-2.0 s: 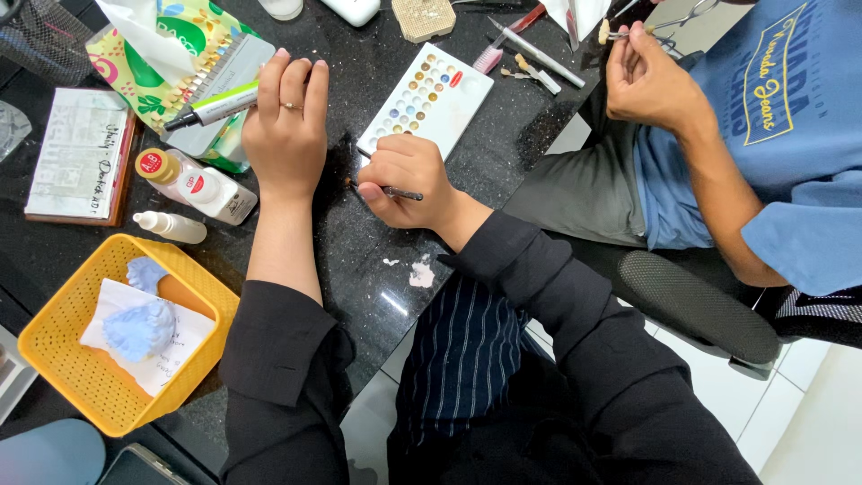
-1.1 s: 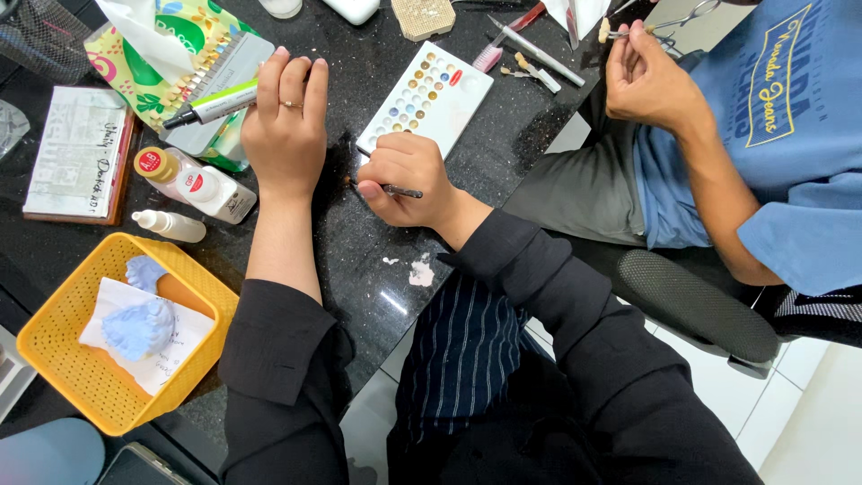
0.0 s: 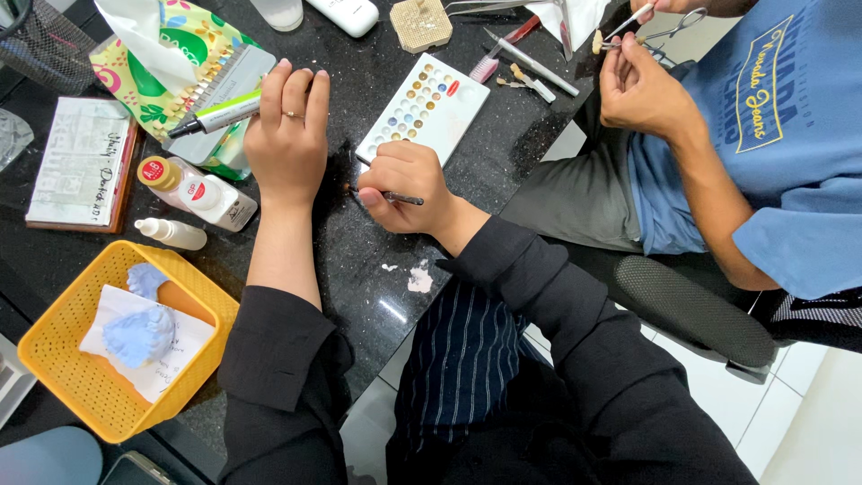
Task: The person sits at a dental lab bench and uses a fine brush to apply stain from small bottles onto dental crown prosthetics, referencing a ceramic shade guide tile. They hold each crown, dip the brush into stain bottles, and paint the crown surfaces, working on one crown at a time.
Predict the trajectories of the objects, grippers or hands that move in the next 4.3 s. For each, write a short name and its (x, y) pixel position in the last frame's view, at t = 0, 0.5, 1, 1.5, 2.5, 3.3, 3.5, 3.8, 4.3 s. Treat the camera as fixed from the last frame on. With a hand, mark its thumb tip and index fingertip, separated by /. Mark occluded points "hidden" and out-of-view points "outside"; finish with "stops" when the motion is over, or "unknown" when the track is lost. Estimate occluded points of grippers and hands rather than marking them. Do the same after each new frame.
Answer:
fine black-handled brush: (385, 195) (395, 187) (387, 139) (362, 157) (368, 156) (366, 177) (367, 161) (362, 164) (357, 167)
left hand: (311, 101)/(319, 75) (319, 97)/(326, 71) (306, 108)/(310, 84) (301, 100)/(303, 68) (301, 98)/(299, 66) (309, 98)/(304, 72) (305, 95)/(297, 70) (298, 95)/(289, 70) (297, 94)/(286, 70)
right hand: (356, 188)/(369, 191) (369, 177)/(380, 182) (391, 164)/(391, 141) (365, 168)/(356, 158) (368, 162)/(360, 153) (364, 178)/(356, 170) (366, 168)/(359, 157) (361, 166)/(354, 159) (356, 170)/(348, 161)

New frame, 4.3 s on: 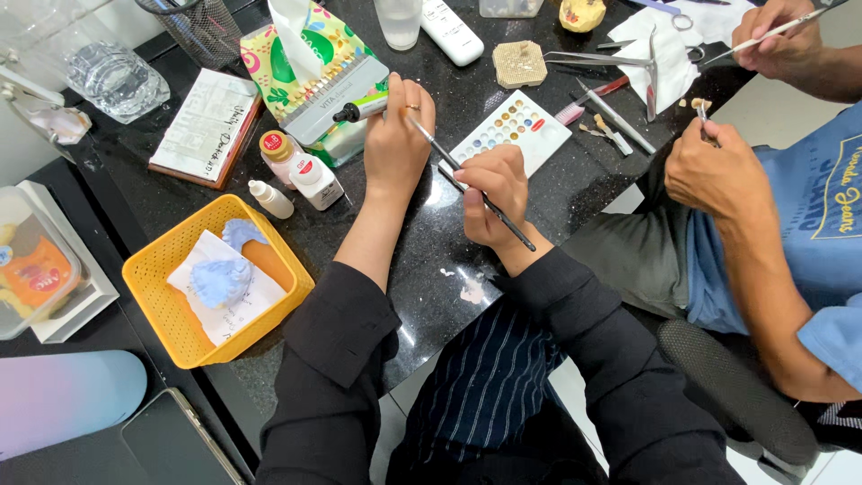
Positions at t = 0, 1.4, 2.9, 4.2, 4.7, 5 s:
green and white paste syringe with black cap: (374, 105) (410, 80) (380, 90) (381, 121) (369, 108) (374, 103)
fine black-handled brush: (469, 179) (484, 136) (471, 147) (473, 191) (466, 204) (472, 210)
left hand: (414, 109)/(412, 88) (448, 126)/(454, 103) (429, 108)/(419, 86) (434, 107)/(429, 81) (415, 98)/(402, 73) (418, 95)/(408, 76)
right hand: (467, 182)/(462, 173) (483, 159)/(479, 140) (475, 172)/(469, 150) (479, 213)/(467, 191) (472, 218)/(456, 200) (471, 217)/(457, 203)

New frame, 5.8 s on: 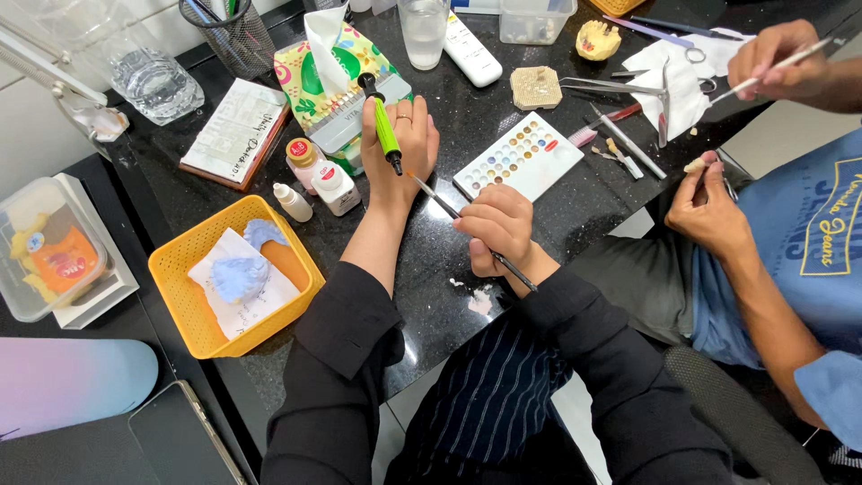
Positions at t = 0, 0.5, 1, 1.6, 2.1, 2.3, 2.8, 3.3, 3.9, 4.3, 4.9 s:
fine black-handled brush: (471, 230) (463, 224) (463, 224) (484, 176) (494, 204) (497, 208) (468, 209) (477, 178) (501, 199) (500, 211) (478, 216)
left hand: (426, 118)/(417, 102) (426, 119)/(417, 107) (426, 118)/(417, 112) (426, 120)/(414, 99) (427, 121)/(412, 101) (426, 119)/(412, 102) (424, 123)/(409, 113) (425, 123)/(409, 116) (428, 119)/(415, 102) (429, 116)/(420, 117) (438, 126)/(440, 101)
right hand: (470, 234)/(459, 222) (465, 238)/(451, 220) (465, 235)/(452, 217) (492, 176)/(480, 169) (501, 192)/(485, 196) (507, 200)/(486, 196) (467, 217)/(461, 201) (480, 200)/(481, 177) (508, 197)/(494, 191) (493, 195)/(492, 210) (465, 209)/(468, 214)

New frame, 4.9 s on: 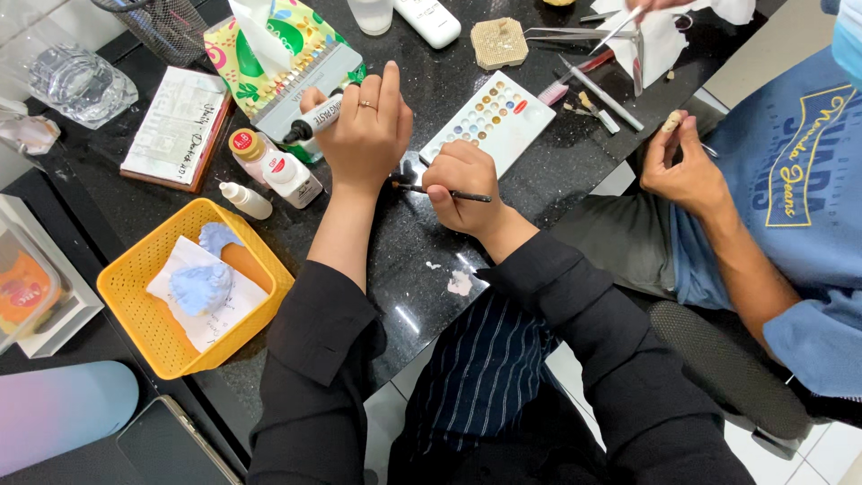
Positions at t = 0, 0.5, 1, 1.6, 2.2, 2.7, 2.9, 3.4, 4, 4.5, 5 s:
green and white paste syringe with black cap: (325, 113) (320, 101) (324, 102) (326, 100) (322, 101) (309, 106) (312, 94) (318, 87) (328, 93) (330, 87) (319, 74)
fine black-handled brush: (442, 191) (437, 199) (440, 199) (445, 196) (452, 177) (454, 152) (455, 152) (458, 151) (462, 156) stops
left hand: (390, 94)/(388, 64) (400, 108)/(397, 86) (401, 110)/(394, 105) (402, 107)/(394, 112) (393, 105)/(391, 92) (377, 88)/(387, 42) (383, 94)/(393, 48) (388, 110)/(389, 57) (407, 122)/(402, 56) (402, 121)/(389, 52) (381, 105)/(356, 44)
right hand: (425, 186)/(433, 189) (422, 191)/(429, 194) (423, 192)/(432, 196) (432, 187)/(436, 194) (446, 169)/(443, 175) (454, 157)/(447, 141) (457, 156)/(449, 140) (462, 154)/(453, 138) (465, 156)/(455, 142) stops

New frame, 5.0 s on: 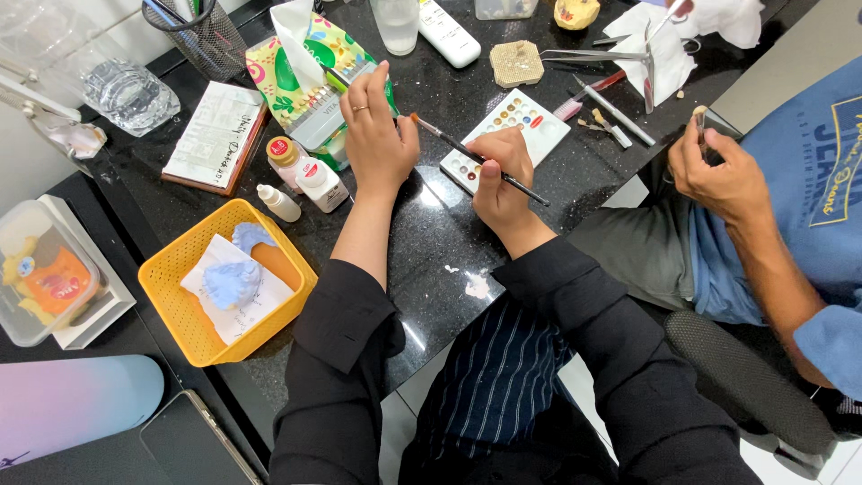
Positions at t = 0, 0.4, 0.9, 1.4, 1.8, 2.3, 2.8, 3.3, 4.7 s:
green and white paste syringe with black cap: (345, 88) (342, 84) (361, 69) (372, 81) (377, 95) (371, 90) (387, 87) (388, 87) (406, 66)
fine black-handled brush: (480, 160) (475, 163) (464, 157) (459, 168) (462, 175) (467, 157) (460, 149) (461, 149) (482, 153)
left hand: (401, 116)/(379, 60) (392, 108)/(368, 66) (389, 90)/(367, 63) (389, 91)/(358, 77) (390, 90)/(357, 74) (392, 87)/(360, 75) (410, 95)/(383, 88) (411, 90)/(382, 86) (412, 101)/(406, 98)
right hand: (483, 162)/(475, 147) (476, 160)/(467, 152) (466, 167)/(464, 148) (462, 179)/(458, 164) (461, 181)/(456, 170) (471, 172)/(469, 154) (458, 162)/(458, 146) (460, 153)/(457, 146) (487, 160)/(481, 147)

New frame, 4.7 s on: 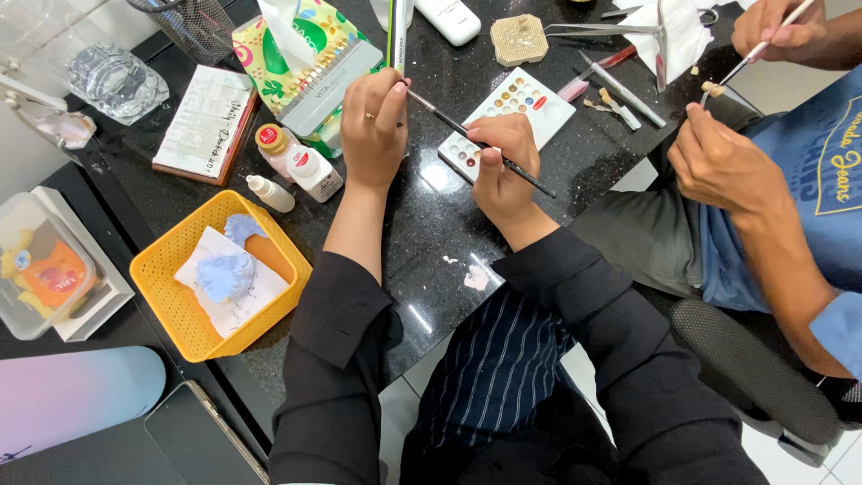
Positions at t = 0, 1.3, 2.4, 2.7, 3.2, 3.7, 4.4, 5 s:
green and white paste syringe with black cap: (397, 48) (387, 42) (378, 66) (379, 74) (374, 74) (377, 84) stops
fine black-handled brush: (478, 141) (469, 167) (462, 144) (454, 143) (452, 140) (447, 143) (454, 130) (451, 130)
left hand: (405, 86)/(398, 83) (386, 79)/(389, 68) (392, 74)/(355, 63) (396, 79)/(355, 62) (403, 78)/(348, 60) (399, 77)/(343, 62) (404, 81)/(348, 62) (403, 81)/(350, 62)
right hand: (483, 149)/(477, 134) (470, 172)/(461, 155) (455, 149)/(455, 137) (445, 152)/(446, 136) (449, 162)/(448, 139) (448, 164)/(447, 144) (450, 151)/(449, 129) (447, 156)/(446, 133)

